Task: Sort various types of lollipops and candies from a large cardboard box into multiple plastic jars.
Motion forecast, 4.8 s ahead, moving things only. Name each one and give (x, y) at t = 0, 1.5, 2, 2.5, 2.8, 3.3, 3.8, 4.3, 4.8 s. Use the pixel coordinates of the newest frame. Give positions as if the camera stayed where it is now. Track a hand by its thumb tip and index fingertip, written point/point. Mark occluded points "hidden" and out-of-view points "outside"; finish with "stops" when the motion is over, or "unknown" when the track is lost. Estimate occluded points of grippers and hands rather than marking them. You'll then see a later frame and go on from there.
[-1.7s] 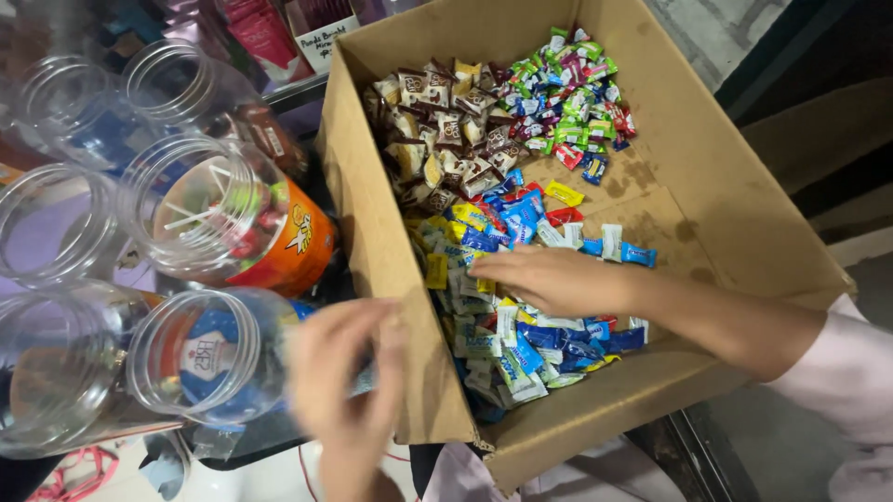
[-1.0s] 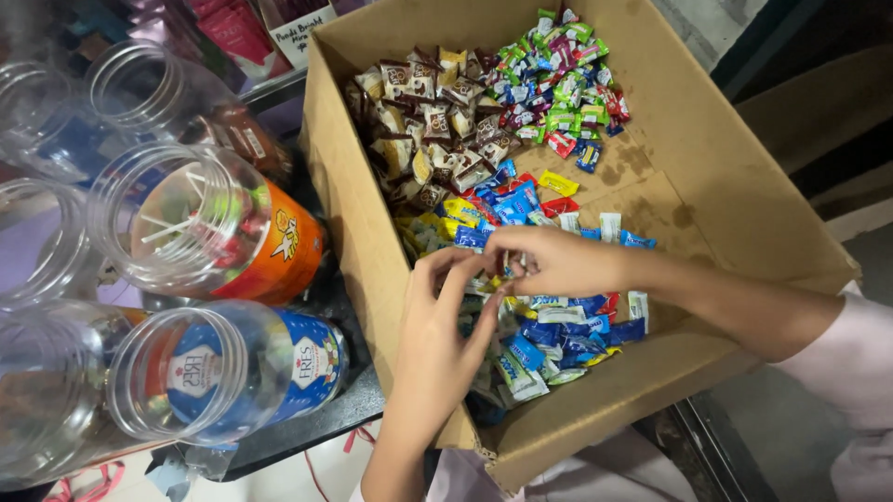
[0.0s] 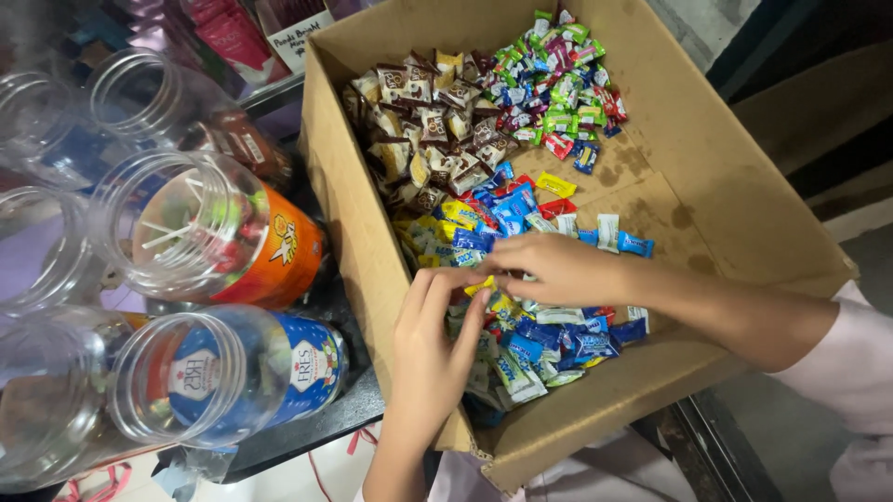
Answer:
yellow wrapped candy: hidden (502, 310) (502, 310) (503, 306) (473, 279) (472, 283) (457, 290) (187, 363) hidden
pale green wrapped candy: hidden hidden hidden hidden hidden hidden (484, 272) (479, 277) (476, 289)
left hand: (483, 297)/(474, 281) (360, 347)/(328, 335) (227, 382)/(195, 389) (491, 311)/(476, 286) (489, 306)/(475, 264) (482, 298)/(472, 271) (477, 303)/(458, 280) (183, 388)/(122, 396) (476, 314)/(457, 282)
right hand: (501, 291)/(489, 277) (491, 286)/(476, 279) (509, 319)/(488, 301) (522, 318)/(474, 287) (499, 290)/(486, 277) (534, 283)/(508, 250) (497, 282)/(487, 269) (489, 282)/(485, 272) (497, 279)/(486, 270)

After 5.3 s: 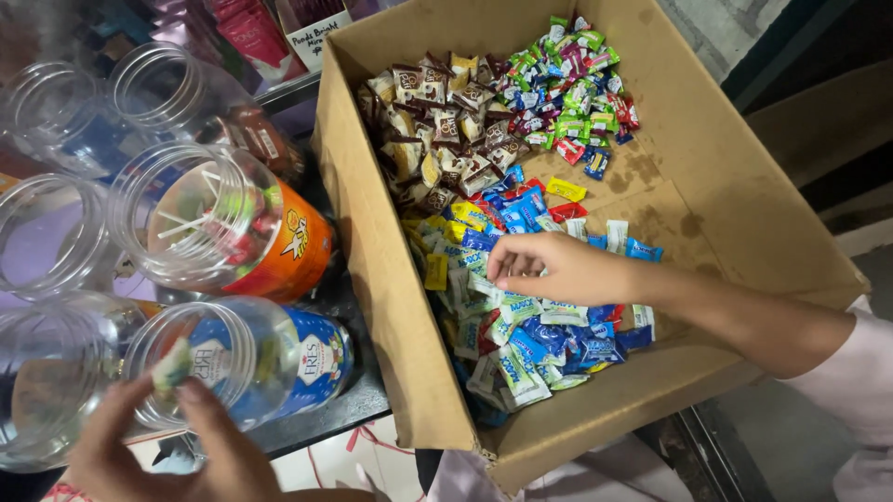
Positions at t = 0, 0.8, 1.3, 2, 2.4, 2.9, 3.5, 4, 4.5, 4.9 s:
pale green wrapped candy: hidden (485, 279) (487, 276) (353, 324) hidden hidden hidden hidden hidden hidden
left hand: (199, 393)/(159, 392) (500, 292)/(476, 250) (493, 290)/(478, 271) (373, 335)/(336, 315) (209, 362)/(161, 365) (464, 314)/(450, 294) (230, 364)/(193, 366) (503, 298)/(491, 268) (487, 286)/(474, 279) (489, 287)/(475, 281)
right hand: (503, 288)/(494, 278) (509, 277)/(499, 264) (527, 289)/(505, 268) (501, 283)/(504, 259) (488, 290)/(490, 267) (493, 309)/(482, 280) (515, 311)/(499, 288) (524, 308)/(492, 273) (545, 302)/(535, 263) (554, 307)/(542, 286)

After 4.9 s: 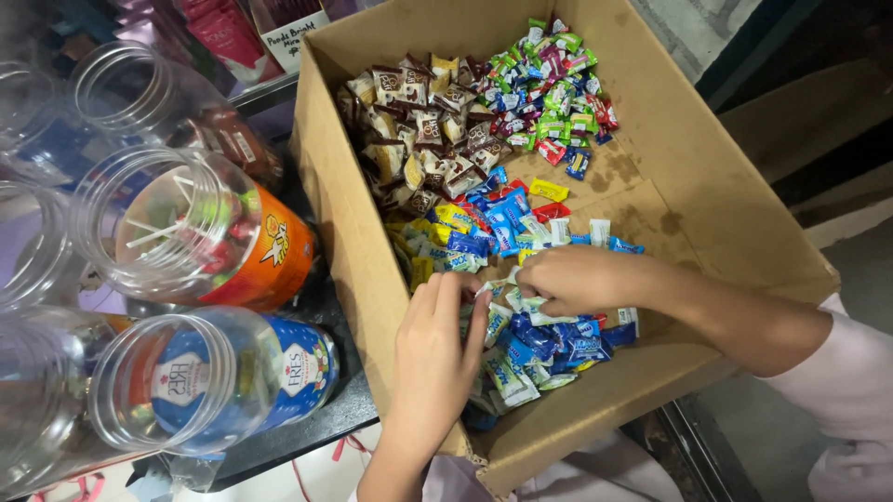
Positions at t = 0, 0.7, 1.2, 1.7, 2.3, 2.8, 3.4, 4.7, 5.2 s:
pale green wrapped candy: (487, 289) (119, 433) hidden hidden hidden hidden hidden hidden hidden
pale green wrapped candy: hidden (486, 291) (477, 300) (440, 312) hidden hidden hidden hidden hidden
left hand: (487, 298)/(472, 293) (151, 430)/(119, 447) (421, 341)/(397, 314) (437, 335)/(422, 313) (186, 402)/(152, 392) (475, 311)/(458, 275) (467, 289)/(459, 280) (258, 353)/(235, 371) (287, 331)/(242, 335)
right hand: (548, 314)/(535, 293) (499, 307)/(496, 286) (491, 309)/(485, 293) (493, 318)/(477, 301) (509, 347)/(489, 326) (493, 313)/(478, 293) (525, 285)/(512, 251) (487, 299)/(475, 287) (488, 297)/(475, 284)

